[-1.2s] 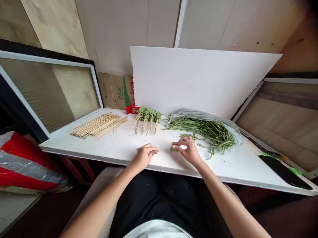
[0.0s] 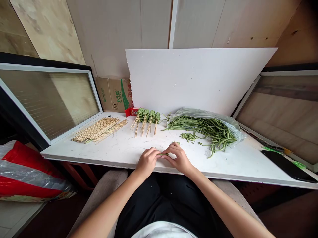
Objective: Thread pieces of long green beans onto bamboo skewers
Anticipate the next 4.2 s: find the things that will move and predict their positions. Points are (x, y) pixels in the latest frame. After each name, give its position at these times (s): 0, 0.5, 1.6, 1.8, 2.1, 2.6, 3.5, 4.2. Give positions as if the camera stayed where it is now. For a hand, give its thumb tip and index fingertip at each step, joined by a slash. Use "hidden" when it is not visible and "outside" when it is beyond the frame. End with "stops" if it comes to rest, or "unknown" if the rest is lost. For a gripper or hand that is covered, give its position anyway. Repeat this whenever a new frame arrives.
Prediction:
left hand: (157, 154)/(162, 154) (155, 158)/(164, 159) (158, 153)/(161, 152) (157, 153)/(161, 152) (156, 154)/(156, 142) (159, 153)/(159, 151) (158, 156)/(161, 161) (161, 155)/(161, 154)
right hand: (163, 156)/(162, 153) (163, 157)/(163, 159) (174, 136)/(176, 141) (176, 135)/(177, 142) (174, 137)/(173, 139) (161, 152)/(159, 151) (162, 154)/(160, 157) (175, 135)/(177, 138)

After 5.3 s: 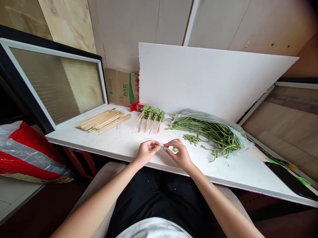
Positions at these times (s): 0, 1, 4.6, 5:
short green bean piece: (160, 146) (160, 153) (150, 140) (150, 140)
left hand: (162, 147)/(160, 145) (164, 152)/(164, 157) unknown
right hand: (164, 149)/(163, 146) (165, 150)/(164, 154) (173, 144)/(172, 143) (172, 145)/(171, 143)

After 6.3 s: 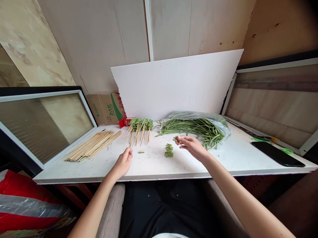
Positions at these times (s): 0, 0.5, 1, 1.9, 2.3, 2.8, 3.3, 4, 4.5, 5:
bamboo skewer: (134, 139) (157, 152) (158, 155) (159, 155) (159, 155) (159, 156) (159, 155) (160, 154) (159, 154) (160, 152)
short green bean piece: (176, 139) (180, 143) (181, 146) (180, 146) (180, 146) (181, 147) (180, 147) (182, 143) (180, 144) (181, 142)
left hand: (131, 154)/(131, 156) (141, 162)/(139, 169) (142, 163)/(138, 171) (142, 164)/(138, 171) (142, 164)/(138, 171) (143, 165)/(139, 171) (142, 164)/(139, 170) (140, 163)/(143, 164) (136, 168)/(142, 168) (138, 163)/(142, 163)
right hand: (179, 138)/(176, 141) (182, 145)/(181, 146) (181, 147)/(179, 147) (180, 148)/(180, 145) (180, 148)/(180, 146) (180, 149)/(182, 148) (179, 150)/(181, 149) (183, 143)/(181, 144) (180, 145)/(179, 146) (182, 142)/(180, 143)

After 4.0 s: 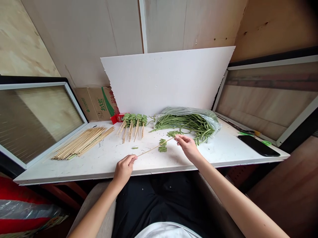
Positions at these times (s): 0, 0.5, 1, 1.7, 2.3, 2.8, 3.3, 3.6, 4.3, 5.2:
short green bean piece: (175, 138) (173, 139) (174, 136) (175, 136) (172, 137) (173, 136) (168, 143) (164, 146) stops
left hand: (134, 158)/(137, 158) (129, 163)/(136, 163) (132, 158)/(136, 158) (133, 157)/(136, 157) (132, 159)/(136, 161) (127, 161)/(135, 159) (130, 163)/(136, 163) (134, 164)/(139, 165) (135, 163)/(142, 163) (140, 159)/(141, 160)
right hand: (176, 137)/(174, 138) (173, 139)/(172, 140) (175, 136)/(173, 138) (176, 135)/(174, 137) (174, 136)/(172, 139) (174, 136)/(173, 139) (168, 143)/(168, 146) (164, 146)/(164, 149) (164, 146)/(163, 148) (163, 145)/(162, 146)

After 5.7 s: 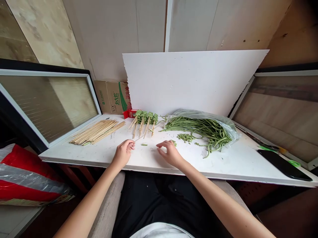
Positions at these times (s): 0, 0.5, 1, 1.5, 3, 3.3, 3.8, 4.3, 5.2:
bamboo skewer: (144, 136) (140, 128) (158, 146) (159, 147) stops
short green bean piece: (144, 145) (147, 144) (185, 143) (183, 146) stops
short green bean piece: (146, 134) (141, 128) (159, 146) (160, 147) stops
left hand: (131, 144)/(135, 144) (128, 142)/(130, 142) (141, 150)/(141, 152) (141, 152)/(141, 153) stops
right hand: (158, 148)/(156, 146) (147, 145)/(147, 146) (188, 144)/(186, 144) (185, 146)/(182, 144) (185, 146)/(181, 145) stops

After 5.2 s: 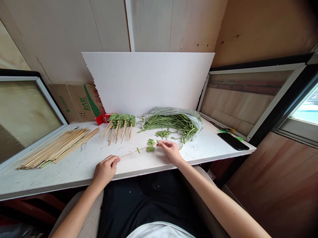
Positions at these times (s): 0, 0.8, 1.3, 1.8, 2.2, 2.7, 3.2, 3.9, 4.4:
bamboo skewer: (139, 150) (138, 150) (140, 150) (140, 149) (140, 151) (140, 150) (141, 151) (146, 152) (146, 150)
short green bean piece: (158, 142) (159, 141) (159, 140) (159, 140) (158, 141) (160, 141) (157, 143) (153, 148) (149, 149)
short green bean piece: (138, 150) (139, 150) (141, 149) (141, 149) (141, 150) (142, 149) (143, 150) (147, 151) (146, 150)
left hand: (118, 159)/(119, 161) (115, 158)/(118, 159) (118, 160)/(121, 161) (118, 160)/(121, 161) (117, 162)/(121, 163) (117, 160)/(122, 161) (116, 162)/(122, 162) (122, 164)/(127, 165) (124, 161)/(128, 164)
right hand: (159, 142)/(157, 144) (160, 142)/(159, 141) (160, 140)/(159, 141) (161, 140)/(159, 141) (159, 142)/(158, 143) (160, 140)/(159, 142) (157, 143)/(156, 146) (152, 148)/(153, 151) (149, 149)/(149, 149)

